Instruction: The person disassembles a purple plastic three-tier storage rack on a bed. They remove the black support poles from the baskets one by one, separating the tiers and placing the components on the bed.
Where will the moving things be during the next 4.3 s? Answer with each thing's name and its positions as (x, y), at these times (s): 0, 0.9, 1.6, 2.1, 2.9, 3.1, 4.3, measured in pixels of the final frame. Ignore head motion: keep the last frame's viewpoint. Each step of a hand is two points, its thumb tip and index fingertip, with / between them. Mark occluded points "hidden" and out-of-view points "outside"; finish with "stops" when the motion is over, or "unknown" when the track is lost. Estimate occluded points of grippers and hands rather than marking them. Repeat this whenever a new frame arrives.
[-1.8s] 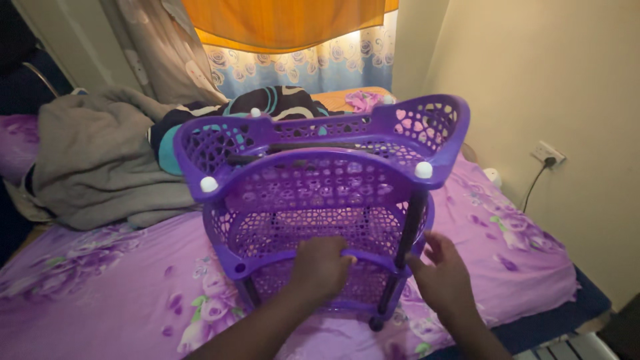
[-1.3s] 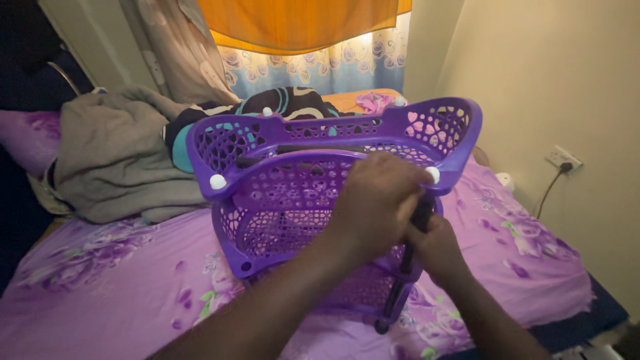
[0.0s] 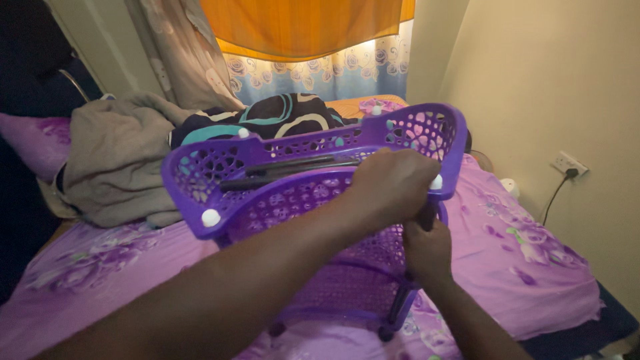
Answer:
purple basket with white caps: (315, 172) (324, 164) (312, 167) (327, 155) (308, 161) (324, 160) (323, 147)
left hand: (424, 188)/(425, 182) (428, 223)/(449, 194) (430, 205)/(445, 202) (434, 207)/(446, 205) (436, 215)/(451, 203) (439, 215)/(450, 207) (424, 202)/(445, 201)
right hand: (406, 214)/(406, 229) (407, 221)/(407, 228) (400, 226)/(401, 234) (402, 222)/(406, 236) (409, 225)/(404, 235) (406, 231)/(403, 232) (396, 226)/(398, 239)

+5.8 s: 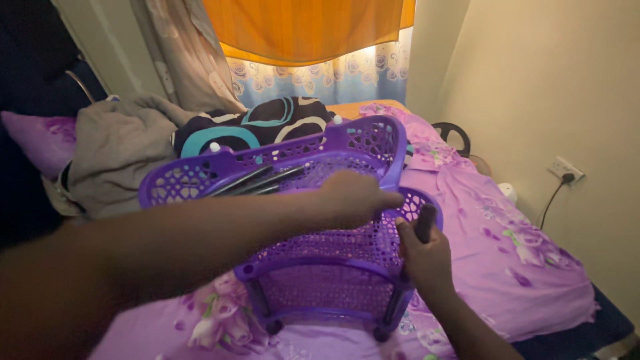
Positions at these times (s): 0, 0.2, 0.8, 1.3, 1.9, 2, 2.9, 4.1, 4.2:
purple basket with white caps: (285, 182) (279, 191) (286, 210) (293, 216) (292, 214) (291, 215) (291, 219) (308, 178) (312, 174)
bunch of black poles: (255, 182) (255, 182) (255, 182) (255, 182) (255, 182) (255, 182) (255, 182) (316, 204) (327, 203)
black support pole: (418, 240) (418, 239) (418, 240) (417, 242) (347, 196) (327, 212) (332, 231) hidden hidden
left hand: (378, 208)/(398, 206) (386, 222)/(397, 219) (383, 285)/(388, 255) (391, 317)/(402, 280) (387, 322)/(399, 281) (391, 321)/(398, 285) (307, 264)/(315, 273) (297, 203)/(310, 209) (300, 192)/(316, 200)
right hand: (399, 221)/(405, 239) (401, 221)/(403, 235) (401, 224)/(403, 239) (403, 213)/(407, 236) (340, 209)/(325, 176) (330, 228)/(306, 206) (408, 210)/(431, 197) (345, 236)/(347, 193) (352, 235)/(356, 198)

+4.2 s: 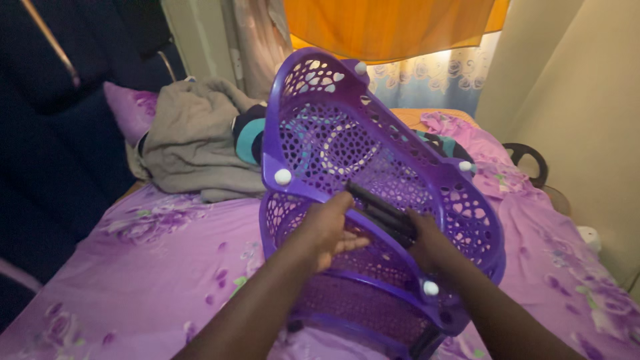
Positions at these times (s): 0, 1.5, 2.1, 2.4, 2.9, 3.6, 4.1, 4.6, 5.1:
purple basket with white caps: (368, 180) (297, 136) (131, 215) (177, 244) (212, 267) (216, 275) stops
purple wheeled basket rack: (365, 285) (365, 285) (365, 285) (365, 285) (365, 285) (365, 285) (371, 251) (377, 249) (382, 267)
bunch of black poles: (382, 214) (466, 116) (296, 187) (260, 197) (241, 187) (261, 192) (351, 197) (434, 230) (452, 218)
left hand: (352, 196)/(366, 207) (281, 177)/(286, 179) (166, 212)/(186, 202) (200, 246)/(212, 242) (235, 260)/(250, 260) (230, 211)/(225, 209) (361, 301)/(362, 268) (390, 285)/(389, 278) (407, 314)/(401, 303)
right hand: (396, 250)/(406, 213) (440, 120)/(443, 118) (342, 203)/(347, 206) (328, 222)/(331, 226) (326, 224)/(330, 229) (333, 229)/(340, 233) (396, 238)/(390, 244) (418, 286)/(411, 279) (422, 265)/(423, 267)

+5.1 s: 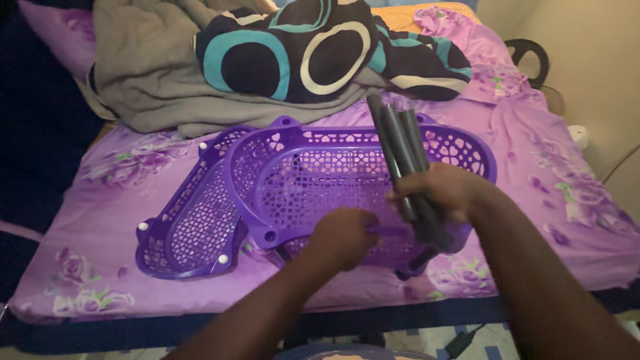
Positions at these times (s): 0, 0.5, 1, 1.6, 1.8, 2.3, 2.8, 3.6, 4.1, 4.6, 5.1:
bunch of black poles: (408, 170) (375, 157) (354, 162) (331, 177) (340, 176) (377, 183) (382, 177) (384, 180) (382, 180) (380, 180) (342, 151)
black support pole: hidden hidden hidden (413, 148) (450, 117) (455, 72) (441, 73) (441, 75) (439, 74) (437, 74) (435, 79)
left hand: (377, 243)/(371, 231) (370, 132)/(377, 151) (369, 145)/(363, 145) (342, 160)/(338, 164) (362, 168)/(351, 165) (382, 213)/(371, 190) (387, 210)/(375, 189) (388, 211)/(376, 187) (387, 210)/(375, 187) (385, 209)/(374, 189) (371, 149)/(354, 141)
right hand: (392, 196)/(394, 196) (360, 172)/(351, 167) (351, 178)/(350, 177) (398, 153)/(400, 156) (432, 120)/(435, 124) (440, 84)/(448, 76) (429, 90)/(434, 80) (428, 97)/(428, 88) (425, 98)/(426, 87) (421, 95)/(431, 89) (385, 155)/(384, 164)

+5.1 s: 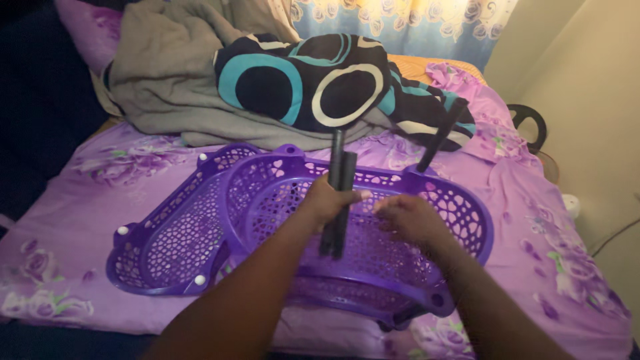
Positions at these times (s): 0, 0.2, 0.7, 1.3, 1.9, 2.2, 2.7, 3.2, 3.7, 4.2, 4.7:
purple wheeled basket rack: (358, 235) (358, 235) (358, 235) (350, 238) (343, 239) (342, 237) (341, 237) (337, 240) (335, 245) (332, 244) (330, 239)
bunch of black poles: (338, 195) (329, 195) (283, 179) (298, 240) (296, 253) stops
black support pole: hidden hidden (348, 203) (376, 153) (287, 122) (281, 121) (276, 122) (270, 122) stops
left hand: (367, 199)/(351, 186) (361, 193)/(344, 187) (300, 189)/(292, 182) (297, 254)/(309, 242) (298, 271)/(313, 248) (299, 268)/(313, 250) (300, 268)/(313, 251) (297, 270)/(311, 252) stops
right hand: (380, 206)/(378, 214) (338, 219)/(338, 217) (335, 218)/(340, 214) (357, 157)/(362, 157) (278, 132)/(287, 125) (272, 134)/(284, 123) (270, 135)/(280, 119) (264, 132)/(269, 116) (259, 133)/(272, 122) (262, 133)/(270, 121) (260, 133)/(273, 125)

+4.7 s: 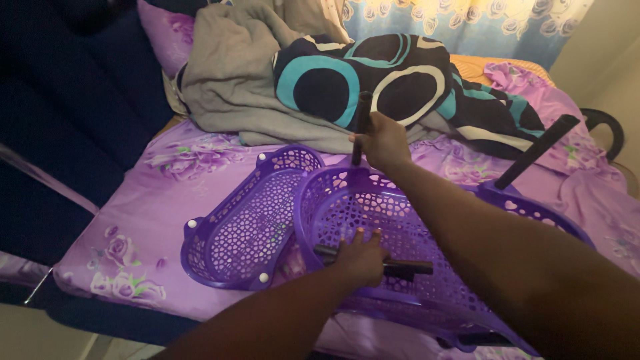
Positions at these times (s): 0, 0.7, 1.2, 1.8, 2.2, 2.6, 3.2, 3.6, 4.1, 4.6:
purple wheeled basket rack: (422, 252) (423, 252) (433, 263) (433, 263) (433, 263) (433, 263) (433, 263) (422, 261) (415, 263) (414, 264)
bunch of black poles: (373, 261) (374, 262) (368, 260) (376, 185) (357, 183) (348, 197) (327, 207) (320, 231) (306, 217) (296, 209)
black support pole: hidden hidden hidden hidden (377, 191) (365, 210) (359, 236) (354, 243) (329, 254) (325, 259)
left hand: (374, 279)/(390, 259) (374, 276)/(389, 260) (373, 272)/(388, 254) (390, 201)/(380, 186) (372, 167)/(374, 162) (378, 194)/(375, 177) (353, 219)/(349, 213) (322, 236)/(320, 230) (315, 224)/(310, 225) (311, 221)/(310, 223)
right hand: (350, 139)/(363, 131) (352, 141)/(363, 128) (426, 242)/(427, 234) (424, 264)/(428, 258) (421, 269)/(422, 263) (422, 253)/(416, 256) (348, 256)/(352, 236) (340, 270)/(344, 246) (321, 282)/(320, 255) (313, 287)/(318, 262)

